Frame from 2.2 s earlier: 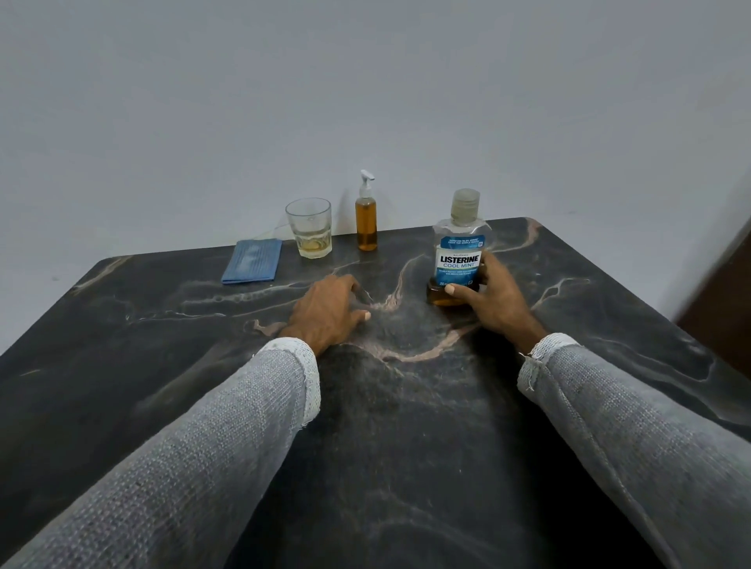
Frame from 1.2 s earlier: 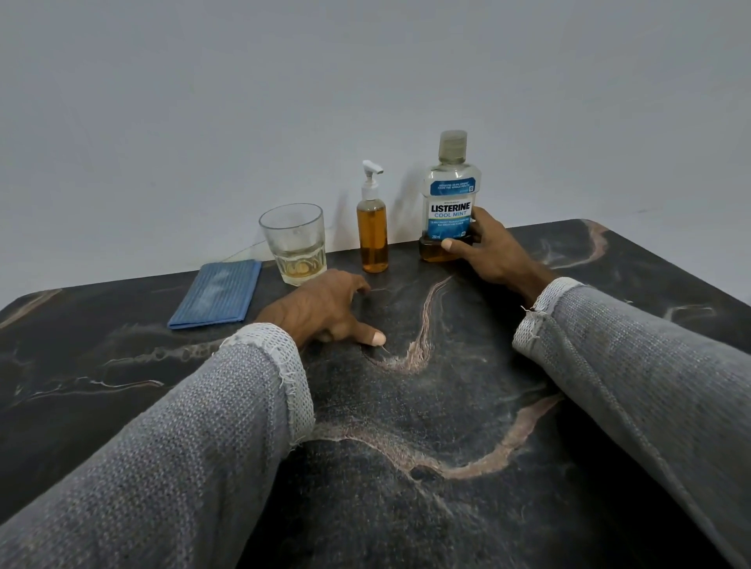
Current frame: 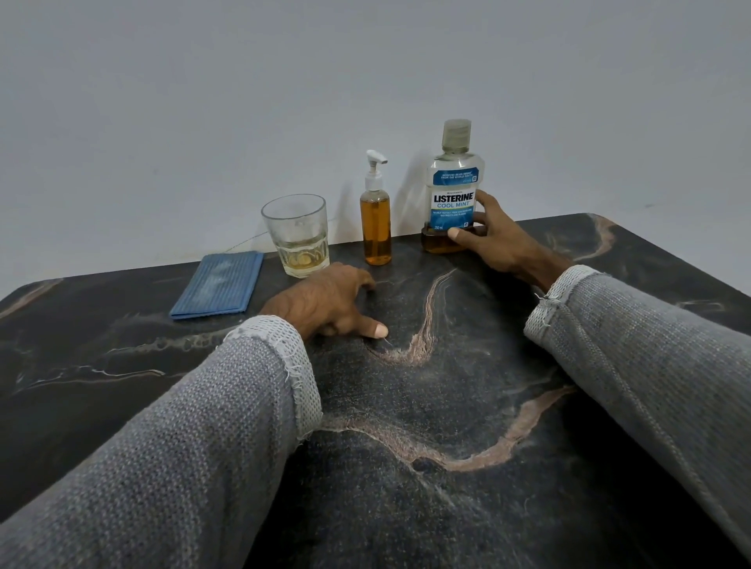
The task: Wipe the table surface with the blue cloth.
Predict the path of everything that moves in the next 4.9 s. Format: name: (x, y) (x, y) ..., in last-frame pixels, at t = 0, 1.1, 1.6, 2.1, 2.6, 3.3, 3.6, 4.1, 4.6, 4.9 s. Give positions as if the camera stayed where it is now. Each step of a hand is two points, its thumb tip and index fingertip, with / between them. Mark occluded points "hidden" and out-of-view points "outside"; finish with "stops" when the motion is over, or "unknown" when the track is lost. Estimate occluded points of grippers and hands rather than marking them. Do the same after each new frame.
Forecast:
folded blue cloth: (218, 284) (218, 284) (217, 284) (211, 272) (447, 443) (462, 464) (378, 438) (426, 423) (288, 531) (300, 462)
left hand: (385, 327)/(375, 280) (187, 437)/(183, 377) (194, 434)/(187, 370) (176, 445)/(180, 393) outside/(195, 548) outside outside outside/(157, 561) outside/(77, 537) outside/(51, 547)
right hand: (450, 232)/(466, 193) (217, 321)/(227, 289) (228, 307)/(221, 289) (215, 269)/(230, 262) (514, 482)/(543, 478) (436, 520)/(455, 435) (331, 496)/(344, 413) (395, 464)/(410, 398) outside/(244, 497) (247, 523)/(270, 431)

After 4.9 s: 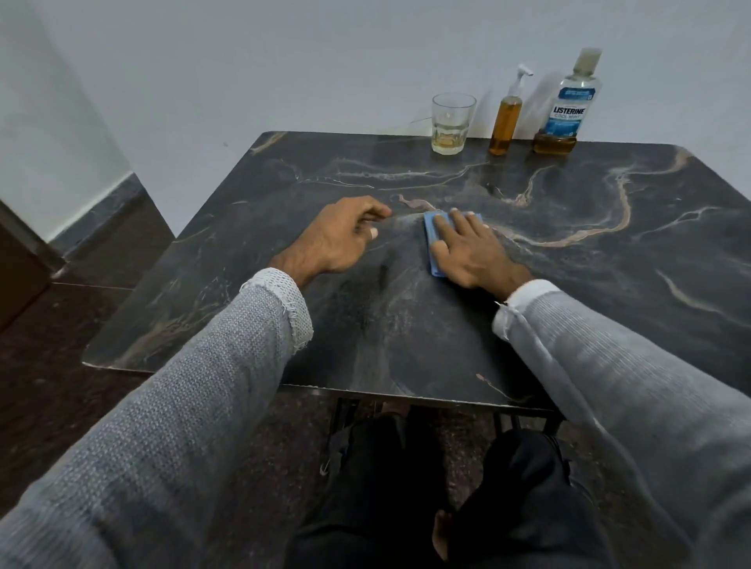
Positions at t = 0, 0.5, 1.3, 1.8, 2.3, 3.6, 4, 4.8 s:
folded blue cloth: (449, 238) (377, 264) (436, 262) (459, 247) (552, 227) (490, 212) (522, 184) (509, 194)
left hand: (371, 229)/(387, 212) (363, 222)/(375, 203) (391, 226)/(404, 208) (422, 244)/(425, 218) (463, 271)/(457, 232) (461, 255)/(454, 217) (426, 192)/(425, 178) (396, 181)/(394, 164)
right hand: (437, 241)/(441, 217) (356, 269)/(352, 241) (411, 268)/(410, 237) (443, 250)/(440, 224) (528, 228)/(532, 206) (479, 216)/(474, 196) (501, 186)/(508, 174) (489, 194)/(499, 181)

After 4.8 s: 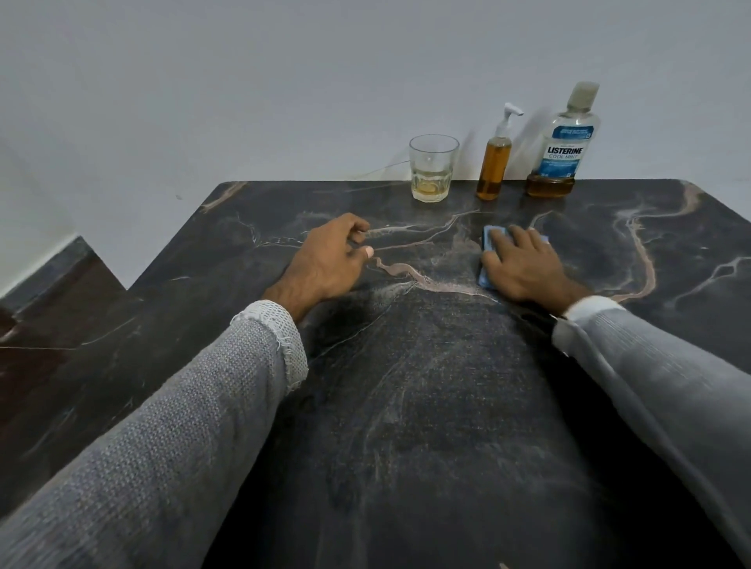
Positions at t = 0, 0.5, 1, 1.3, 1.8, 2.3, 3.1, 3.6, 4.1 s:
folded blue cloth: (508, 251) (364, 288) (525, 345) (542, 273) (429, 260) (389, 252) (377, 195) stops
left hand: (370, 247)/(367, 225) (343, 258)/(338, 220) (415, 301)/(399, 257) (424, 312)/(408, 266) (419, 319)/(402, 266) (363, 297)/(348, 247) (364, 281)/(358, 223) stops
right hand: (484, 252)/(493, 233) (337, 291)/(339, 264) (511, 345)/(501, 302) (521, 269)/(525, 248) (404, 264)/(409, 239) (363, 274)/(370, 245) (353, 207)/(362, 191) stops

